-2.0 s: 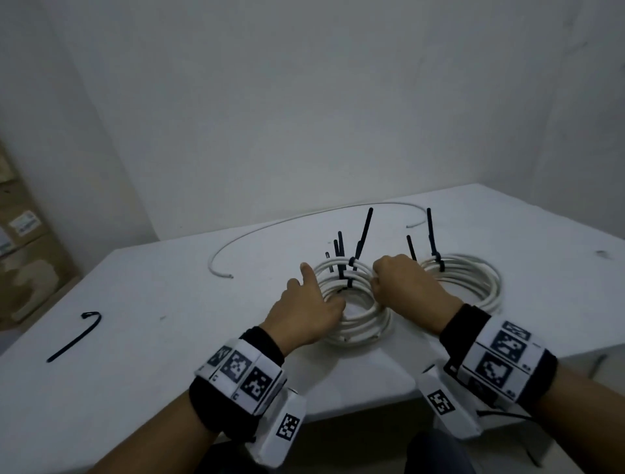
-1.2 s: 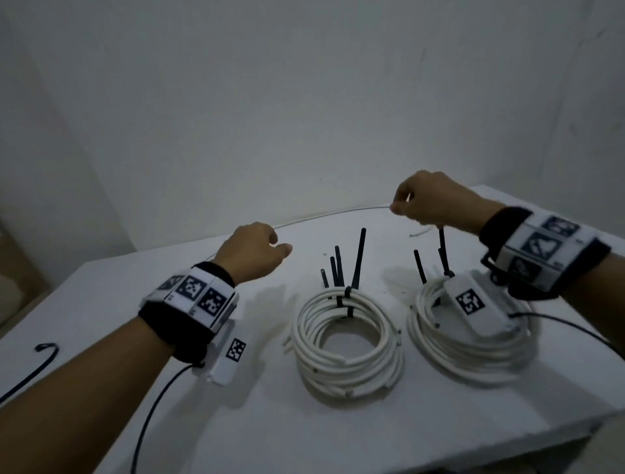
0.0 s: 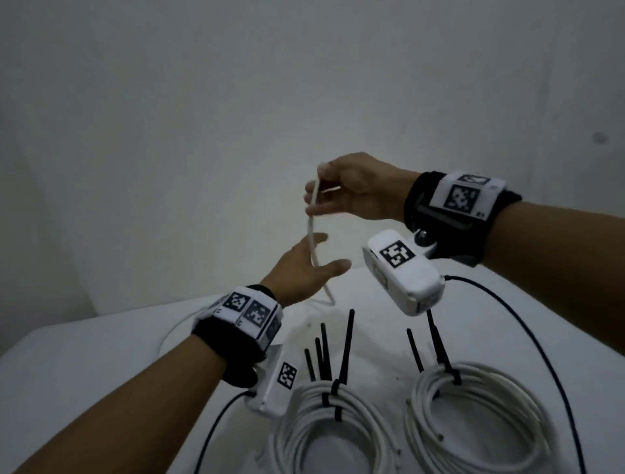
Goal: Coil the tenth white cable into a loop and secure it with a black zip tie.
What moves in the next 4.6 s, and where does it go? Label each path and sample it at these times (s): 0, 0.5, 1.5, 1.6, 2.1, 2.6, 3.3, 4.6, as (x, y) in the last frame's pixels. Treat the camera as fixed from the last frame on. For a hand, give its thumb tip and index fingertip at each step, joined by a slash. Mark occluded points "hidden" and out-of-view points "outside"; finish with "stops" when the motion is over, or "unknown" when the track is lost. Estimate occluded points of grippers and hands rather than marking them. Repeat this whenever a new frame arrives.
white cable: (311, 225) (220, 107) (146, 347) (139, 347) (131, 396) (141, 387) (113, 424) (159, 334)
left hand: (350, 258)/(331, 239) (171, 225)/(177, 255) (82, 303)/(105, 369) (61, 310)/(48, 387) (55, 331)/(63, 378) (49, 343)/(106, 336) outside/(25, 423) (94, 292)/(110, 320)
right hand: (319, 171)/(317, 177) (363, 123)/(362, 103) (27, 415)/(60, 430) (21, 435)/(46, 426) (108, 388)/(163, 388) (83, 405)/(119, 416) (178, 416)/(156, 409) (199, 272)/(176, 270)

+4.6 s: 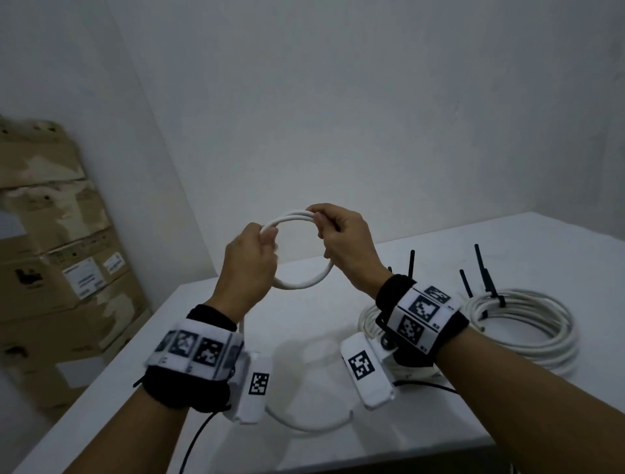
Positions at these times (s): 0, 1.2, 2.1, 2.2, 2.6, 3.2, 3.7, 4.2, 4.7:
white cable: (297, 250) (271, 301) (277, 305) (279, 305) (285, 311) (288, 314) (288, 319) (296, 325) (286, 345)
left hand: (269, 224)/(274, 241) (237, 274)/(251, 285) (247, 276)/(236, 258) (244, 278)/(240, 269) (264, 276)/(259, 276) (274, 285)/(269, 278) (262, 301)/(275, 282) (256, 304)/(272, 285) (261, 307)/(265, 296)
right hand: (319, 213)/(305, 213) (306, 282)/(287, 284) (303, 250)/(303, 279) (333, 251)/(319, 276) (310, 265)/(304, 280) (300, 268)/(299, 276) (315, 275)/(308, 294) (294, 273)/(299, 307) (269, 306)/(262, 288)

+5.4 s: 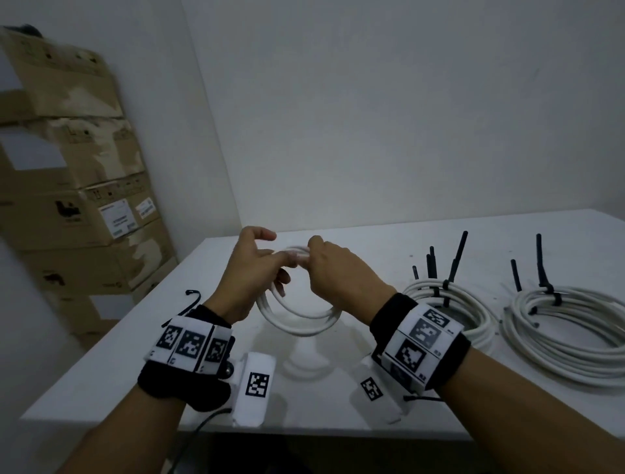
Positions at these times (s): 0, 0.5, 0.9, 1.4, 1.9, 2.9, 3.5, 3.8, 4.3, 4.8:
white cable: (298, 294) (246, 303) (232, 300) (210, 301) (142, 314) (253, 288) (373, 287) (367, 287) (372, 285) (356, 293)
black zip tie: (186, 307) (186, 307) (186, 307) (186, 307) (186, 307) (285, 215) (358, 224) (359, 241) (365, 260) (352, 253)
left hand: (295, 252)/(276, 237) (208, 266)/(225, 288) (202, 264)/(208, 282) (188, 256)/(198, 276) (131, 266)/(141, 287) (240, 237)/(251, 262) (360, 234)/(369, 247) (347, 234)/(361, 233) (347, 237)/(365, 242) (339, 240)/(354, 235)
right hand: (307, 257)/(311, 254) (262, 275)/(277, 284) (242, 287)/(258, 281) (230, 293)/(251, 306) (220, 278)/(204, 281) (293, 221)/(303, 223) (401, 234)/(384, 249) (383, 264)/(369, 249) (385, 248)/(390, 245) (364, 267)/(366, 266)

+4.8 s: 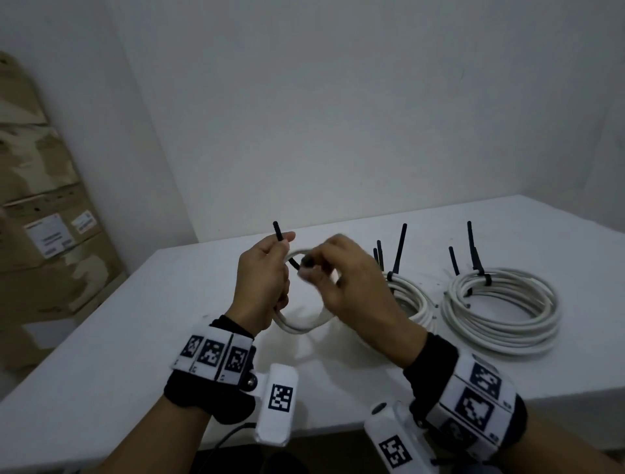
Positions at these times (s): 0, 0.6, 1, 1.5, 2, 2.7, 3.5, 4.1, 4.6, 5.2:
white cable: (301, 293) (301, 280) (307, 283) (313, 289) (310, 302) (312, 300) (317, 306) (297, 286) (295, 289) (280, 279)
black zip tie: (290, 254) (311, 255) (320, 259) (326, 264) (323, 267) (312, 228) (301, 229) (265, 209) (253, 216) (225, 216)
left hand: (280, 241)/(295, 235) (290, 249)/(302, 237) (298, 253)/(308, 241) (307, 252)/(314, 258) (308, 243)/(325, 259) (311, 247)/(313, 260) (303, 249)/(304, 265) (273, 231)/(268, 245) (265, 234)/(262, 248) (246, 226)/(241, 247)
right hand: (301, 267)/(304, 266) (311, 240)/(308, 244) (317, 244)/(312, 242) (314, 251)/(311, 246) (311, 237)/(314, 245) (310, 174)/(327, 186) (300, 214)/(304, 230) (327, 254)/(327, 259) (317, 273)/(316, 270) (331, 252)/(335, 269)

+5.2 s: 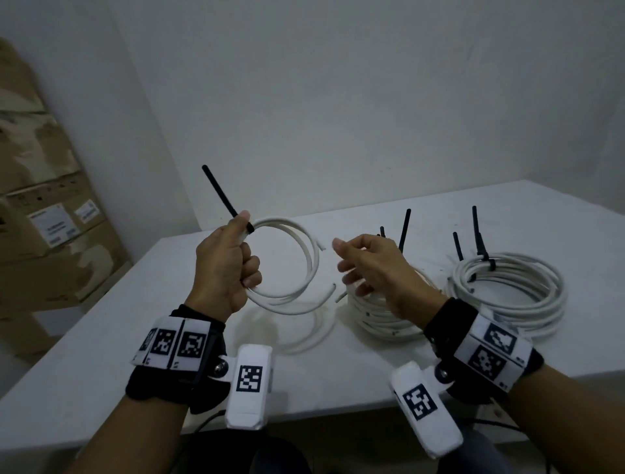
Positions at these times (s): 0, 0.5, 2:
white cable: (283, 265) (282, 261) (392, 267)
black zip tie: (226, 198) (224, 203) (362, 226)
left hand: (248, 212)/(243, 233) (251, 218)/(245, 231) (360, 256)/(352, 253)
right hand: (333, 238)/(338, 255) (309, 283)/(303, 277) (438, 257)/(437, 269)

